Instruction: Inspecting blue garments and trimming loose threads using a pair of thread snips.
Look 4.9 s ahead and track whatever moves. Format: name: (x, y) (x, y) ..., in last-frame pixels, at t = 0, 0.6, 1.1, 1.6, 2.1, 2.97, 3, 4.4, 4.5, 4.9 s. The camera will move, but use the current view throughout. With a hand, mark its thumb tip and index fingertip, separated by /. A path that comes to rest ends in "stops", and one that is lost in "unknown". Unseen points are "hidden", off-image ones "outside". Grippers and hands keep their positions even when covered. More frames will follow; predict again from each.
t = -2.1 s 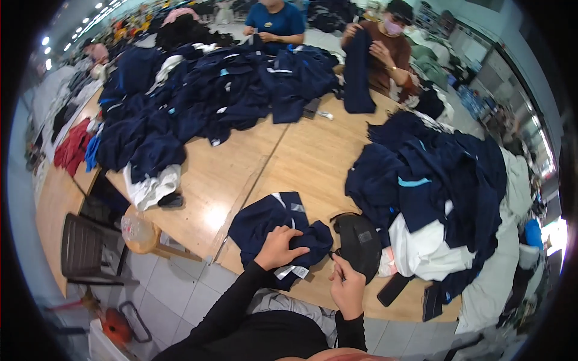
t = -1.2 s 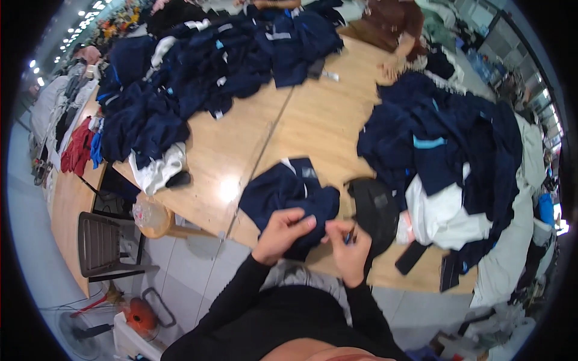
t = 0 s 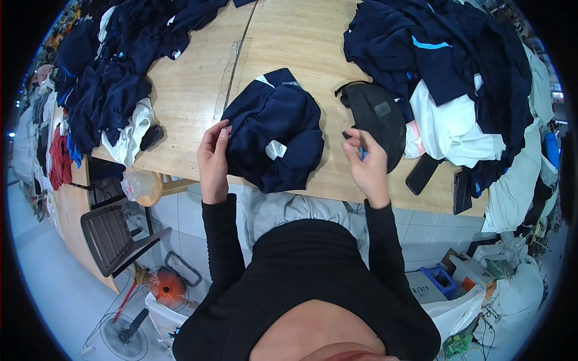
navy shorts with white stripe: (274, 132) (275, 132) (272, 128) (274, 130) (274, 127) (274, 127) (274, 127) (279, 119) (281, 118) (281, 124)
blue-handled thread snips: (359, 148) (365, 144) (408, 155) (356, 144) (368, 147) (365, 156) (363, 154) (330, 154) (332, 148) (359, 138)
left hand: (223, 130)/(228, 122) (215, 139)/(214, 133) (322, 127)/(319, 123) (261, 155)/(257, 158) (169, 169)/(172, 163) (289, 168)/(286, 167) (307, 180)/(305, 178) (293, 148)/(285, 140) (296, 148)/(285, 140) (303, 162)/(306, 159)
right hand: (347, 144)/(351, 134) (354, 141)/(355, 150) (391, 145)/(386, 146) (342, 143)/(340, 141) (349, 143)/(349, 145) (350, 148)/(347, 146) (343, 148)/(339, 146) (301, 157)/(306, 140) (306, 148)/(311, 139) (331, 133)/(332, 133)

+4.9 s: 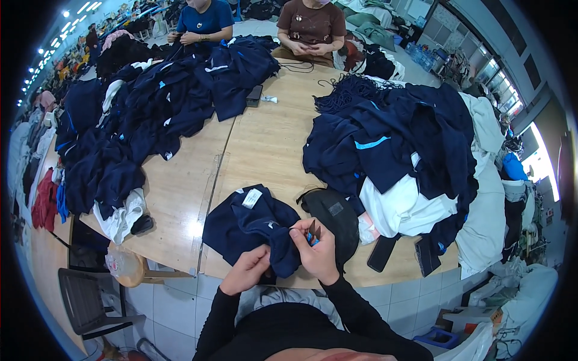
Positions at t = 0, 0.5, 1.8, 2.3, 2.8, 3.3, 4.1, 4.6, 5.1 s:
navy shorts with white stripe: (254, 227) (256, 228) (251, 232) (245, 226) (258, 241) (266, 239) (264, 241) (261, 238) (260, 238)
blue-handled thread snips: (313, 234) (307, 244) (316, 237) (301, 250) (322, 245) (326, 259) (324, 249) (320, 250) (321, 253)
left hand: (272, 257)/(274, 255) (287, 271)/(291, 256) (237, 235)/(225, 209) (263, 256)/(230, 216) (215, 229)/(223, 224) (231, 221)/(233, 210) (239, 246)/(235, 225) unknown
right hand: (292, 232)/(292, 232) (290, 236)/(293, 234) (295, 235)/(295, 230) (273, 252)/(285, 233) (307, 250)/(300, 250) (307, 263)/(307, 261) (320, 241)/(318, 241) (312, 244)/(309, 243) (314, 246)/(309, 244)

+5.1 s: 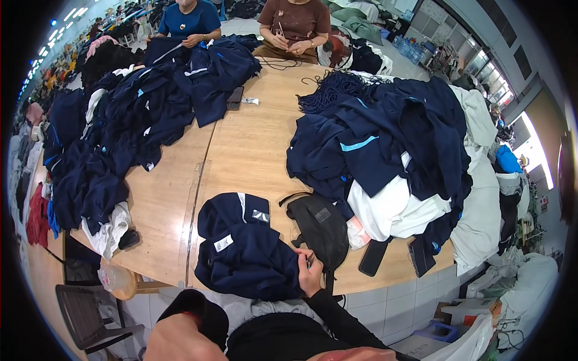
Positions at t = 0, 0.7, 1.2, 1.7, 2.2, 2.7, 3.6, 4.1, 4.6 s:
blue-handled thread snips: (310, 260) (311, 257) (279, 287) (321, 248) (312, 251) (295, 243) (298, 244) (333, 252) (443, 256)
right hand: (302, 254)/(297, 252) (303, 251)/(298, 249) (271, 286)/(268, 280) (308, 247)/(309, 230) (303, 246)/(307, 244) (292, 247)/(295, 237) (294, 246)/(298, 237) (320, 247)/(317, 250) (440, 247)/(447, 246)

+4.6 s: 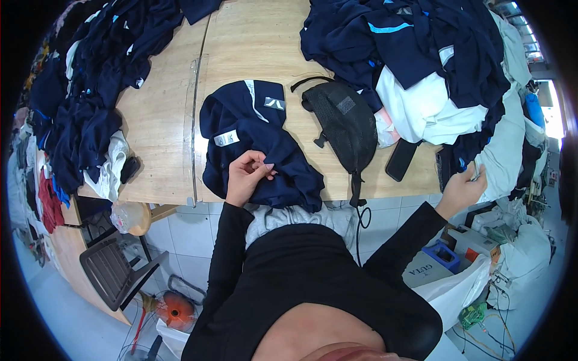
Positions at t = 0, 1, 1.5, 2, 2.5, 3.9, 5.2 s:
navy shorts with white stripe: (258, 144) (266, 146) (265, 145) (257, 146) (256, 149) (243, 148) (256, 133)
blue-handled thread snips: (475, 176) (364, 147) (359, 151) (379, 145) (379, 149) (390, 125) hidden
left hand: (270, 165)/(266, 161) (211, 168)/(210, 159) (251, 196)/(245, 162) (195, 161)/(187, 150) (192, 162)/(182, 150) (180, 174)/(132, 171) (216, 139)/(208, 126)
right hand: (473, 165)/(480, 166) (353, 149)/(356, 140) (342, 163)/(350, 148) (352, 145)/(364, 136) (345, 161)/(358, 143) (370, 121)/(381, 99) (300, 118)/(296, 102)

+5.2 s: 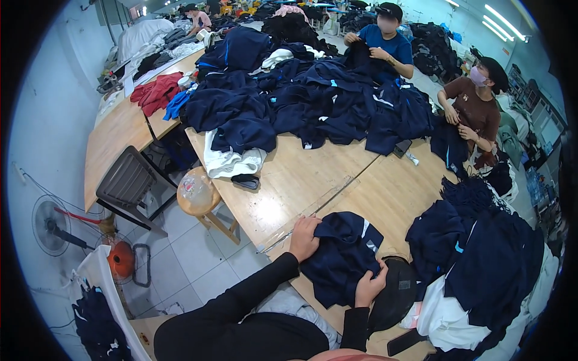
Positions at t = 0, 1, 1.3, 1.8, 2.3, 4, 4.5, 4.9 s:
navy shorts with white stripe: (341, 256) (341, 256) (340, 256) (348, 269) (336, 236) (340, 254) stops
left hand: (316, 234)/(321, 222) (316, 230)/(320, 220) (317, 231)/(319, 221) (388, 229)/(424, 189) (377, 277)/(413, 269) (346, 263)/(348, 242) stops

